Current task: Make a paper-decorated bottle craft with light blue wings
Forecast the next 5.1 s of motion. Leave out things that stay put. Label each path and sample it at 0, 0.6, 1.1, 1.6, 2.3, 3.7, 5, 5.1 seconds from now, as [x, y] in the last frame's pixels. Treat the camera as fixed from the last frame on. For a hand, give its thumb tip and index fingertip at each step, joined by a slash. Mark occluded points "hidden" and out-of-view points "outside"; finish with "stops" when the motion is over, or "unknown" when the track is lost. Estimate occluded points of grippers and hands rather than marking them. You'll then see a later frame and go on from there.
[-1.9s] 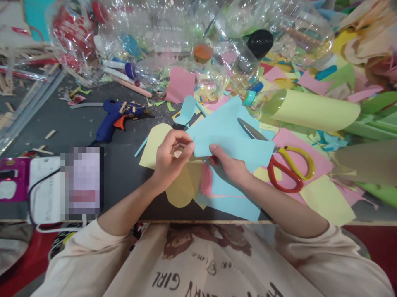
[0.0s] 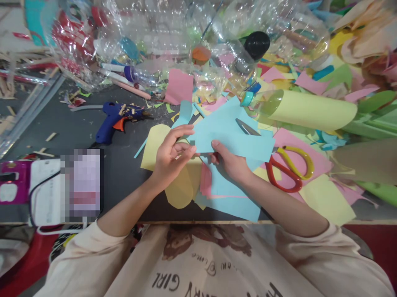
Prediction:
light blue paper strip: [234, 144] [233, 146] [233, 144] [221, 122] [219, 122] [194, 112] [202, 110] [207, 113]
scissors with red and yellow handles: [274, 152] [274, 152] [274, 152] [274, 152] [274, 152] [270, 148] [257, 154] [252, 155]
left hand: [197, 148]/[197, 136] [196, 146]/[201, 143] [195, 147]/[200, 136] [194, 145]/[192, 125] [201, 152]/[196, 132] [195, 148]/[200, 136] [200, 152]/[204, 138] [203, 155]/[207, 141]
right hand: [210, 140]/[212, 163] [211, 138]/[211, 160] [211, 139]/[211, 159] [216, 136]/[213, 147] [212, 140]/[216, 154] [278, 165]/[271, 141] [259, 163]/[254, 155] [256, 163]/[250, 155]

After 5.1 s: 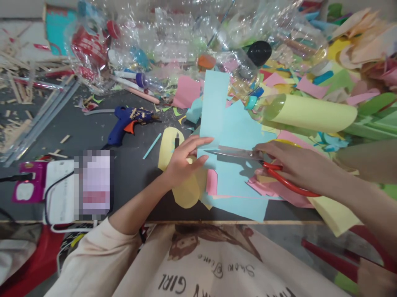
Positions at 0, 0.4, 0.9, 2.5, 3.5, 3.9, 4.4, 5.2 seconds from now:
light blue paper strip: [213, 116] [213, 118] [212, 119] [221, 125] hidden hidden hidden hidden
scissors with red and yellow handles: [257, 156] [253, 156] [253, 157] hidden hidden [284, 149] stops
plastic bottle wrapped in yellow paper with teal cap: [304, 112] [304, 112] [304, 112] [304, 112] [304, 112] [301, 112] [260, 155] [260, 156]
left hand: [211, 155]/[213, 142] [212, 157]/[215, 142] [211, 157]/[214, 142] [210, 154]/[215, 155] [202, 149]/[206, 137] [198, 145]/[203, 132] [200, 145]/[202, 131] [211, 158]/[213, 138]

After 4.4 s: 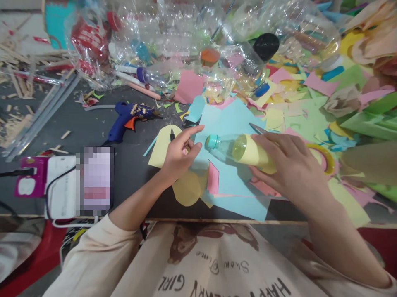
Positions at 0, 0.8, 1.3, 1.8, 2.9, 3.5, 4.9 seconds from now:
small light blue paper piece: [200, 150] [205, 149] [205, 154] [205, 157] hidden hidden hidden
plastic bottle wrapped in yellow paper with teal cap: [264, 153] [264, 155] [261, 156] [254, 152] [247, 154] [246, 152] [254, 154]
left hand: [201, 143]/[204, 129] [213, 156]/[215, 136] [214, 159]/[212, 140] [213, 159]/[210, 138] [211, 165]/[215, 143] stops
right hand: [251, 161]/[246, 138] [250, 166]/[247, 140] [248, 168]/[245, 143] [244, 161]/[239, 139] [238, 162]/[232, 144] [228, 164]/[226, 139] [214, 167]/[217, 140]

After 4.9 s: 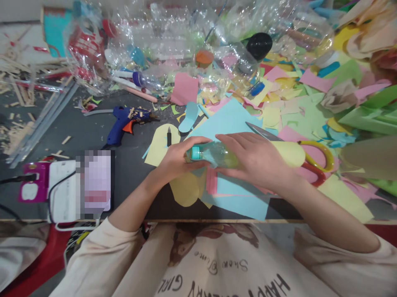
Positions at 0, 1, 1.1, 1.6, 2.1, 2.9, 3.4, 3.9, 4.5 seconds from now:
plastic bottle wrapped in yellow paper with teal cap: [249, 153] [248, 154] [248, 154] [248, 154] [248, 155] [248, 153] [245, 149] [246, 142] [247, 144]
left hand: [211, 165]/[211, 142] [210, 164]/[213, 144] [211, 165]/[213, 144] [207, 165]/[210, 144] [206, 166]/[209, 144] [205, 160]/[207, 142] [203, 157]/[201, 139] [202, 154]/[200, 134] [203, 155]/[200, 134]
right hand: [212, 167]/[214, 140] [207, 167]/[212, 142] [208, 167]/[212, 143] [209, 166]/[213, 142] [209, 166]/[213, 146] [210, 162]/[215, 141] [225, 162]/[222, 137] [209, 157]/[205, 128] [210, 157]/[206, 130]

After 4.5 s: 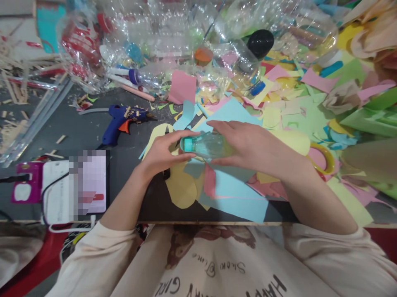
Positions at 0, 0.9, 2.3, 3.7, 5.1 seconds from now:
left hand: [201, 157]/[198, 135] [201, 159]/[197, 136] [202, 159]/[198, 137] [190, 143]/[188, 144] [190, 141]/[189, 139]
right hand: [208, 159]/[204, 130] [209, 161]/[204, 134] [204, 158]/[207, 136] [209, 162]/[212, 144] [208, 161]/[215, 136]

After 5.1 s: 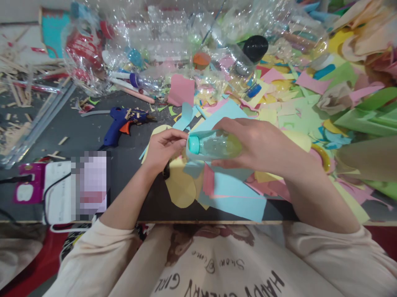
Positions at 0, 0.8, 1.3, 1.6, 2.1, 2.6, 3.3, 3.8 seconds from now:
small light blue paper piece: [196, 157] [195, 157] [199, 151] [201, 152] stops
left hand: [189, 141]/[188, 139] [188, 141]/[183, 142] [189, 140]/[183, 137] [197, 150]/[187, 152] [191, 147]/[190, 152] [192, 146]/[191, 148] [194, 144]/[186, 153] [194, 147]/[187, 156]
right hand: [206, 161]/[213, 136] [205, 159]/[211, 137] [206, 153]/[215, 131] [205, 154]/[214, 135] [206, 153]/[215, 134] stops

